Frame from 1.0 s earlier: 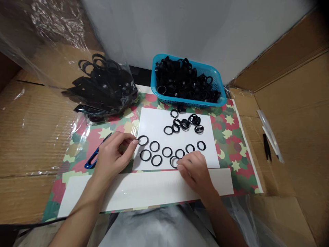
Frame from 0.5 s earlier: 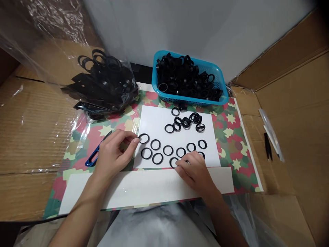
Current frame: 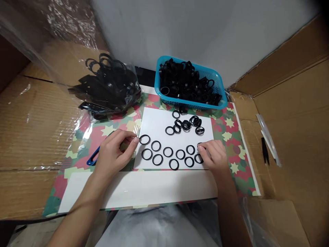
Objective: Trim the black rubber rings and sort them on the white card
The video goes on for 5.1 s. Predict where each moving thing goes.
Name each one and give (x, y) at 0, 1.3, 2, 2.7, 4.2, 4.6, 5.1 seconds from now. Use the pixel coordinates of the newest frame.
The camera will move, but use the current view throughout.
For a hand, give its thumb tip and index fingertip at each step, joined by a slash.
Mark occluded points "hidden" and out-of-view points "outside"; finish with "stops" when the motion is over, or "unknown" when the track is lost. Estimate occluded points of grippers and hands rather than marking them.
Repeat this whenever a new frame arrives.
black rubber ring: hidden (172, 163) (132, 148) (135, 149) stops
black rubber ring: hidden (175, 162) (209, 152) (208, 155) hidden hidden hidden
left hand: (138, 140)/(136, 139) (172, 170)/(171, 168) (127, 149)/(125, 152) (130, 149)/(126, 152) (126, 149)/(124, 148) (120, 157)/(120, 155) (122, 158)/(123, 158)
right hand: (202, 147)/(199, 151) (181, 161)/(177, 161) (211, 152)/(212, 150) (213, 154)/(211, 154) (202, 138)/(199, 139) (184, 132)/(183, 130) (180, 133)/(181, 131)

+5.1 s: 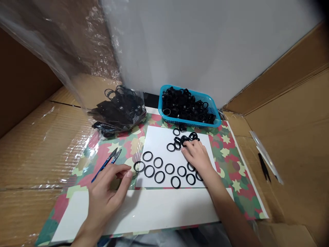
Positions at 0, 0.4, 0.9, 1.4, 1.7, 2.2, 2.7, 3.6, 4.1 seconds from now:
black rubber ring: (185, 141) (189, 148) (180, 156) (180, 156) (180, 156) (180, 156) (180, 156) (180, 180) (180, 181)
left hand: (132, 171)/(132, 172) (131, 169)/(133, 168) (131, 171)/(132, 170) (132, 171)/(134, 170) (134, 169)/(134, 169) (137, 170)/(138, 169) (150, 169)/(152, 167) (174, 174)/(178, 185) (174, 179)/(178, 176)
right hand: (184, 148)/(184, 146) (191, 152)/(189, 154) (187, 151)/(185, 151) (192, 147)/(191, 152) (197, 152)/(194, 156) (195, 149)/(195, 154) (184, 153)/(183, 155) (183, 171)/(183, 177) (188, 178)/(186, 176)

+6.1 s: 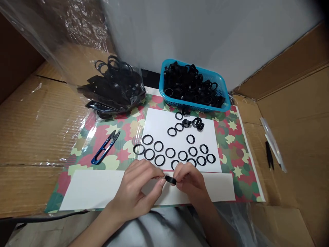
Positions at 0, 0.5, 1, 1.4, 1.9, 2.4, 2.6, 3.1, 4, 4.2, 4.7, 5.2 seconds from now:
black rubber ring: (170, 180) (166, 185) (168, 183) (158, 159) (152, 127) stops
black rubber ring: (172, 132) (172, 132) (172, 132) (172, 132) (172, 132) (173, 142) stops
black rubber ring: (179, 127) (179, 127) (179, 127) (179, 127) (179, 127) (179, 127) (178, 126) (165, 129) (163, 131) (163, 135) stops
black rubber ring: hidden hidden hidden hidden hidden (201, 126) (201, 126) (202, 126) (206, 131) (216, 128) (217, 130) (203, 135)
small black rubber ring: hidden hidden hidden hidden hidden hidden hidden hidden (207, 131) (218, 128) (217, 128) (219, 121)
left hand: (162, 178)/(164, 180) (164, 185)/(167, 184) (163, 185)/(168, 183) (153, 159)/(154, 158) (150, 125)/(145, 127) (160, 121)/(158, 121) (177, 133)/(176, 129) (164, 135)/(163, 133) (163, 135)/(164, 127) (163, 134)/(164, 128) stops
right hand: (177, 183)/(180, 184) (172, 186)/(174, 188) (174, 184)/(176, 186) (200, 157)/(197, 154) (184, 137)/(182, 139) (179, 143)/(177, 147) (197, 129)/(193, 128) (205, 128)/(203, 128) (212, 130)/(211, 136) (221, 129)/(219, 133) (223, 129)/(222, 132) (210, 134)/(209, 140)

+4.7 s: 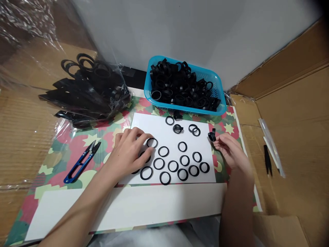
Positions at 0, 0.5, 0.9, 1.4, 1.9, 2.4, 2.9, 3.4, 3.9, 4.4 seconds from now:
black rubber ring: (182, 146) (182, 146) (182, 146) (182, 146) (182, 146) (182, 146) (182, 146) (171, 149) (167, 158) hidden
black rubber ring: (212, 137) (197, 143) (189, 146) stops
small black rubber ring: (212, 134) (215, 125) stops
black rubber ring: (196, 132) (196, 132) (196, 132) (201, 135) (207, 151) (206, 153) stops
black rubber ring: (193, 128) (193, 128) (193, 128) (193, 128) (193, 128) (193, 128) (192, 132) (191, 140) (191, 147) hidden
left hand: (151, 147)/(152, 139) (152, 148)/(152, 140) (150, 148)/(150, 141) (149, 147)/(148, 136) (149, 147)/(147, 137) (150, 149)/(150, 139) (134, 145)/(134, 136) (135, 149)/(135, 140) (138, 150)/(137, 143) (140, 150)/(139, 144)
right hand: (219, 137)/(217, 140) (204, 143)/(203, 149) (211, 138)/(208, 142) (207, 136)/(204, 141) (211, 148)/(214, 156) (205, 134)/(202, 135) (198, 133)/(195, 138) (178, 146)/(179, 152) (193, 139)/(191, 144) (178, 150)/(178, 152)

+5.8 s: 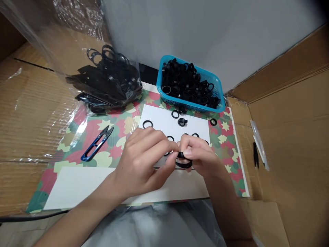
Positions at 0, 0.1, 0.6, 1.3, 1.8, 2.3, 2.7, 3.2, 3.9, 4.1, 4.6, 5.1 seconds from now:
black rubber ring: (184, 161) (183, 161) (182, 163) (181, 168) (191, 159) (185, 161) (183, 168) (185, 170) (185, 171) (184, 165) hidden hidden
left hand: (175, 152)/(178, 155) (174, 153)/(177, 155) (173, 152)/(167, 164) (166, 151)/(170, 158) (163, 144)/(160, 154) (138, 135)/(145, 147) (175, 162)/(173, 166) (173, 162)/(168, 172) (175, 162)/(176, 169) (171, 155)/(172, 166) (155, 141)/(156, 149) (149, 138)/(152, 147)
right hand: (183, 154)/(185, 157) (181, 153)/(184, 158) (177, 157)/(180, 158) (182, 164)/(182, 166) (193, 153)/(193, 158) (191, 156)/(189, 160) (186, 158)/(186, 167) (185, 162)/(188, 169) (183, 164)/(186, 167) (185, 158)/(186, 162) (183, 140)/(181, 143) (188, 129)/(187, 127)

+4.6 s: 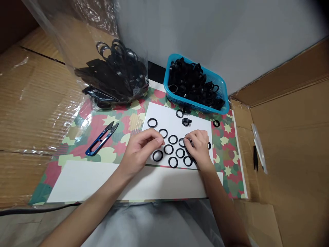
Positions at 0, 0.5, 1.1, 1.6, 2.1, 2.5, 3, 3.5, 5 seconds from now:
black rubber ring: (186, 122) (186, 122) (177, 136) (173, 148) (177, 145) (176, 138) (162, 122) stops
black rubber ring: hidden hidden (184, 122) (184, 122) (184, 122) (184, 122) (184, 122) (184, 122) (166, 151)
left hand: (162, 139)/(162, 146) (156, 135)/(158, 144) (175, 149)/(171, 132) (177, 153)/(171, 143) (174, 159)/(165, 142) (152, 152)/(153, 144) (144, 150)/(145, 145) (146, 150)/(147, 147) (169, 156)/(167, 145)
right hand: (186, 139)/(184, 142) (192, 129)/(191, 127) (181, 136)/(181, 139) (179, 143)/(178, 148) (182, 141)/(183, 147) (182, 135)/(183, 141) (167, 119)/(171, 126) (188, 122)/(188, 128) (183, 169)/(170, 155)

